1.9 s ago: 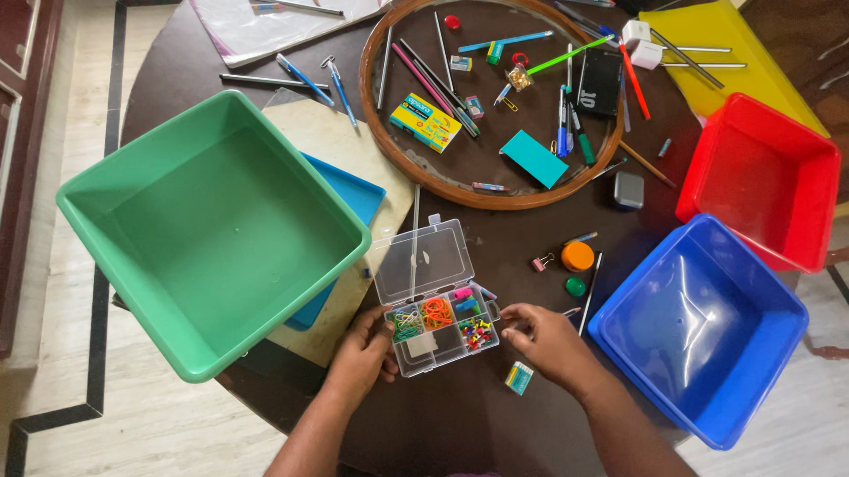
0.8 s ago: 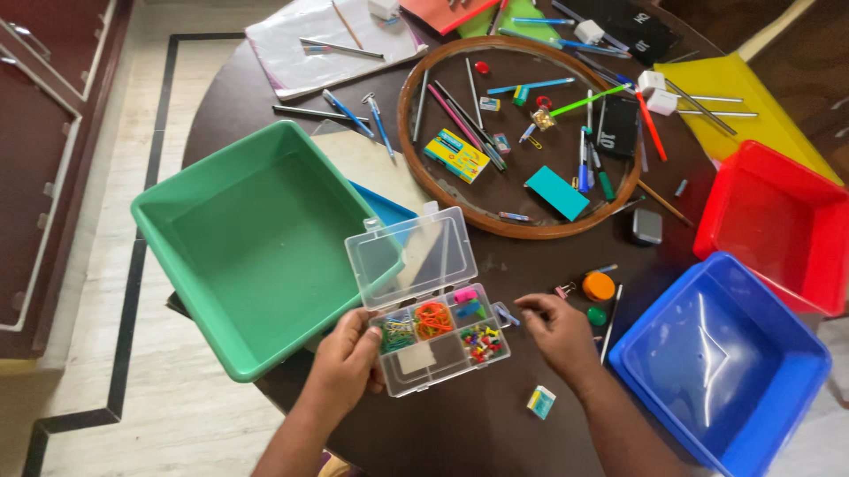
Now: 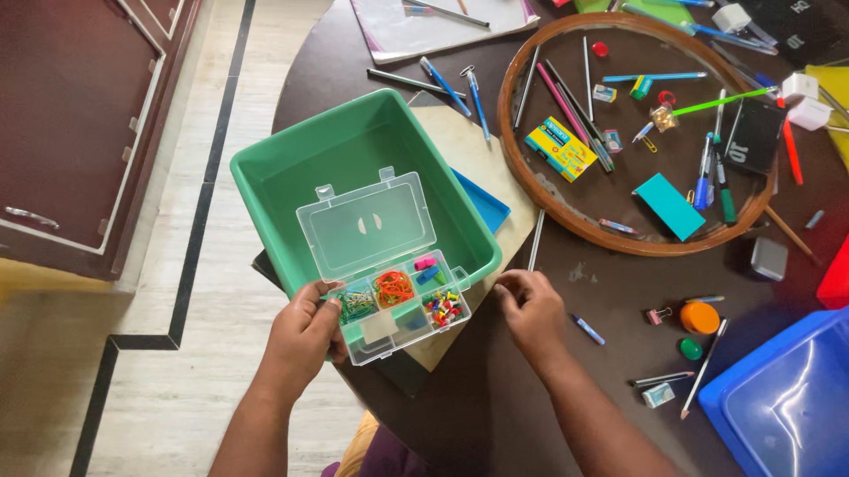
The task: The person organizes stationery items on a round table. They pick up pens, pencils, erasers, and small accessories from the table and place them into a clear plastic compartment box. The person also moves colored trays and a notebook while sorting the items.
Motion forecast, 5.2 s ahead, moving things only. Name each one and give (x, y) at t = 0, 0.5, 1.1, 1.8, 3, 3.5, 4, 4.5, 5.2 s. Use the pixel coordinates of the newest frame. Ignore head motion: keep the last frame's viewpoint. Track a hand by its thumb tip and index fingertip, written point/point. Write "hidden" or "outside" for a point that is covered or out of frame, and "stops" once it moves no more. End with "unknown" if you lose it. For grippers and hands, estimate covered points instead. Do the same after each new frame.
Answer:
clear plastic compartment box: (389, 281) (412, 285) (353, 258) (191, 138) outside outside outside outside outside
left hand: (335, 299)/(345, 288) (359, 299)/(368, 287) (296, 270)/(308, 257) (121, 124)/(149, 128) outside outside outside outside outside
right hand: (497, 289)/(498, 277) (500, 306)/(500, 300) (425, 278)/(425, 272) (258, 175)/(263, 181) (325, 47)/(345, 52) (404, 9)/(416, 13) (425, 7)/(436, 2) (453, 35)/(465, 37) (478, 10)/(503, 15)

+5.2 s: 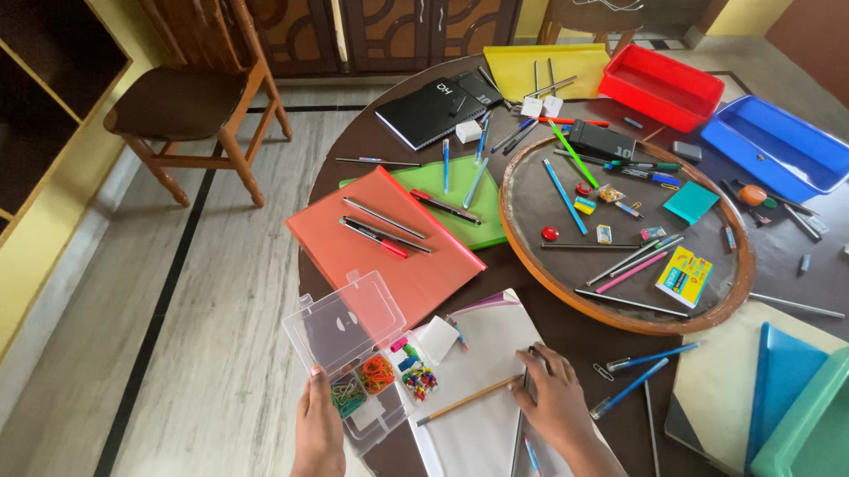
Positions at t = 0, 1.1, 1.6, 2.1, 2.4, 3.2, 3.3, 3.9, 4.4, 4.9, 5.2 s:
clear plastic compartment box: (365, 368) (491, 399) (544, 410) (574, 420) (581, 424) (553, 425) (543, 426) (482, 446) (476, 453) (500, 468) (500, 468)
green plastic tray: (816, 431) outside outside outside outside outside outside outside stops
blue plastic folder: (783, 384) (783, 384) (783, 384) (783, 384) (833, 443) (789, 422) (779, 411) stops
left hand: (314, 371)/(329, 365) (434, 402)/(459, 399) (494, 408)/(512, 406) (523, 420)/(542, 417) (529, 422)/(545, 419) (506, 429)/(519, 423) (494, 434)/(510, 426) (428, 463)/(441, 443) (421, 468)/(450, 453) (451, 467)/(483, 461) (456, 463)/(487, 460)
right hand: (514, 385)/(521, 349) outside/(802, 445) outside outside outside outside outside (615, 390)/(605, 374) (606, 384)/(596, 377) (528, 463)/(518, 454) outside

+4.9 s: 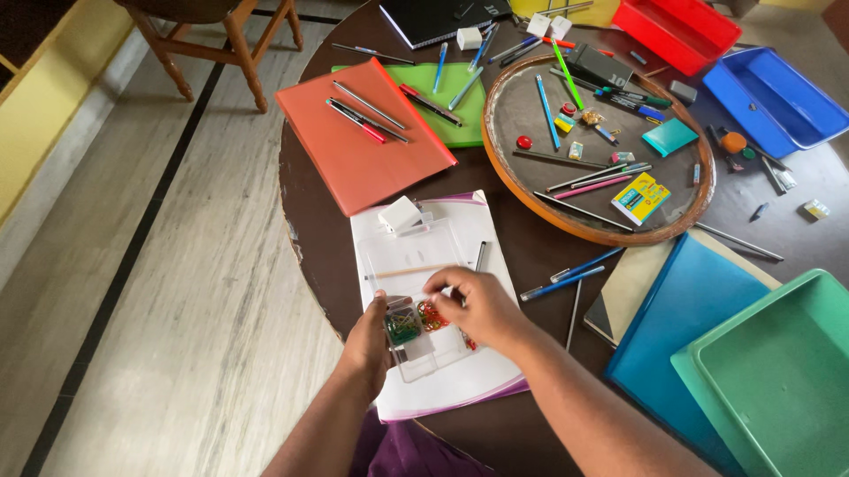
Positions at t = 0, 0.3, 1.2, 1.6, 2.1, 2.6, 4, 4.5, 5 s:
clear plastic compartment box: (422, 307) (420, 305) (399, 228) (407, 220) (471, 261) (684, 350) outside outside (791, 213)
left hand: (378, 295)/(409, 303) (382, 291)/(412, 301) (354, 214)/(384, 225) (361, 204)/(390, 216) (425, 230)/(449, 246) (623, 313)/(623, 312) (843, 323)/(822, 312) outside/(829, 272) (754, 238)/(741, 228)
right hand: (441, 295)/(435, 287) (435, 317)/(417, 317) (443, 227)/(436, 219) (469, 243)/(465, 231) (549, 268)/(560, 251) (765, 364)/(727, 352) outside outside (846, 187)/(812, 179)

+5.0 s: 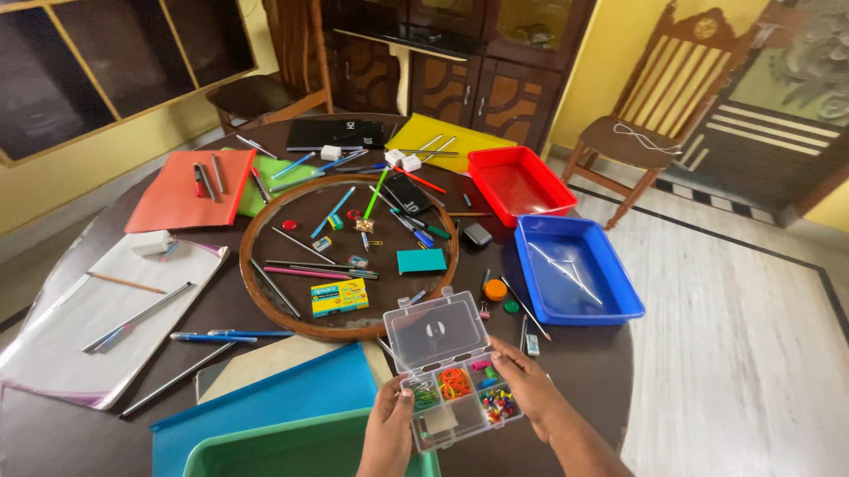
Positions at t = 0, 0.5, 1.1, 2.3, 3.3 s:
clear plastic compartment box: (451, 374) (402, 346) (397, 332) (397, 306) (392, 298)
left hand: (405, 391)/(411, 377) (377, 380)/(371, 368) (380, 367)/(369, 360) (387, 332)/(375, 324) (379, 331)/(368, 325)
right hand: (494, 356)/(484, 341) (460, 275)/(453, 259) (440, 236)/(430, 232) (408, 308)/(395, 308) (394, 246)/(390, 245)

